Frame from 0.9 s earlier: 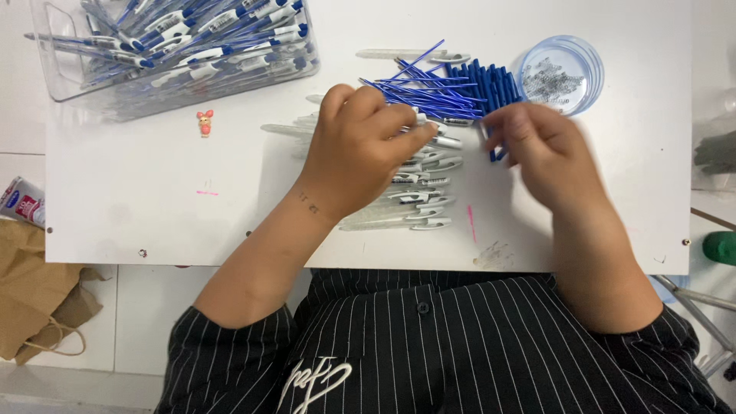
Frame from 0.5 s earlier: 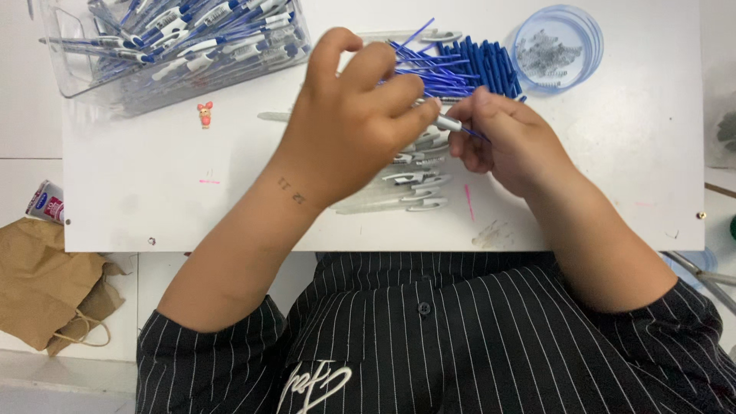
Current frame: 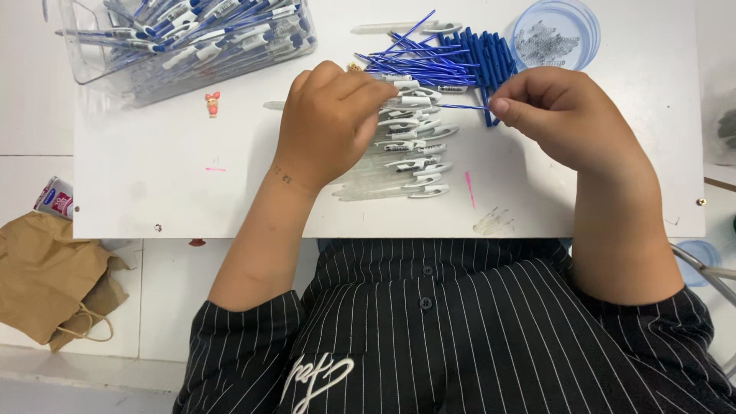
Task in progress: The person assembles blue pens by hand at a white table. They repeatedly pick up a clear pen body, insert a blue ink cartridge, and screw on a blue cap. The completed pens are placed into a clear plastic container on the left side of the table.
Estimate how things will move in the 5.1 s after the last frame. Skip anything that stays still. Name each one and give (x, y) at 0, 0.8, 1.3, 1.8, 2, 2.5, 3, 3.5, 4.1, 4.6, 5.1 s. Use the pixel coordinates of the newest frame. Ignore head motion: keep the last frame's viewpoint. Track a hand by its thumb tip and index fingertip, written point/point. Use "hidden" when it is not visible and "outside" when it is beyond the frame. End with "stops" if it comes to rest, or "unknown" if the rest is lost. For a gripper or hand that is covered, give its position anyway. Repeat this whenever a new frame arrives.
clear pen barrel with white clip: (405, 101) (392, 85) (399, 88) (431, 88) (406, 89) (400, 110) hidden hidden hidden hidden hidden
clear and blue pen with white clip: hidden hidden hidden hidden hidden hidden hidden (227, 15) (280, 32) (398, 105) (412, 130)
left hand: (360, 106)/(391, 96) (359, 89)/(382, 81) (359, 91)/(388, 82) (371, 65)/(404, 82) (364, 91)/(397, 82) (372, 129)/(388, 115) outside (236, 17)/(214, 16) (251, 48)/(278, 29) (362, 120)/(371, 114) (386, 138)/(403, 124)
right hand: (498, 104)/(498, 112) (545, 72)/(526, 59) (441, 70)/(435, 64) (458, 73)/(450, 111) (503, 64)/(493, 85) (558, 38)/(556, 30) (580, 36)/(581, 28) (557, 50)/(555, 46) (499, 70)/(500, 37) (479, 113)/(472, 102) (479, 111)/(473, 111)

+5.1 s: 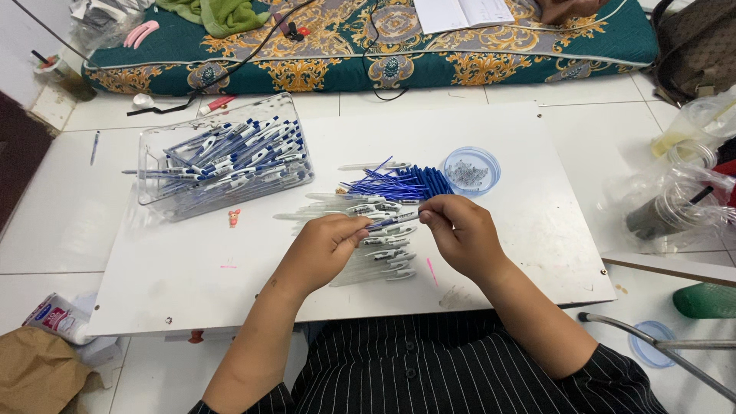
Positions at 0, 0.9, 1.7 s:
clear and blue pen with white clip: (383, 223) (373, 215) (357, 207)
left hand: (365, 229)/(376, 220) (355, 224)/(364, 212) (347, 218)/(351, 205)
right hand: (425, 210)/(421, 210) (435, 207)/(428, 199) (457, 186)/(459, 181)

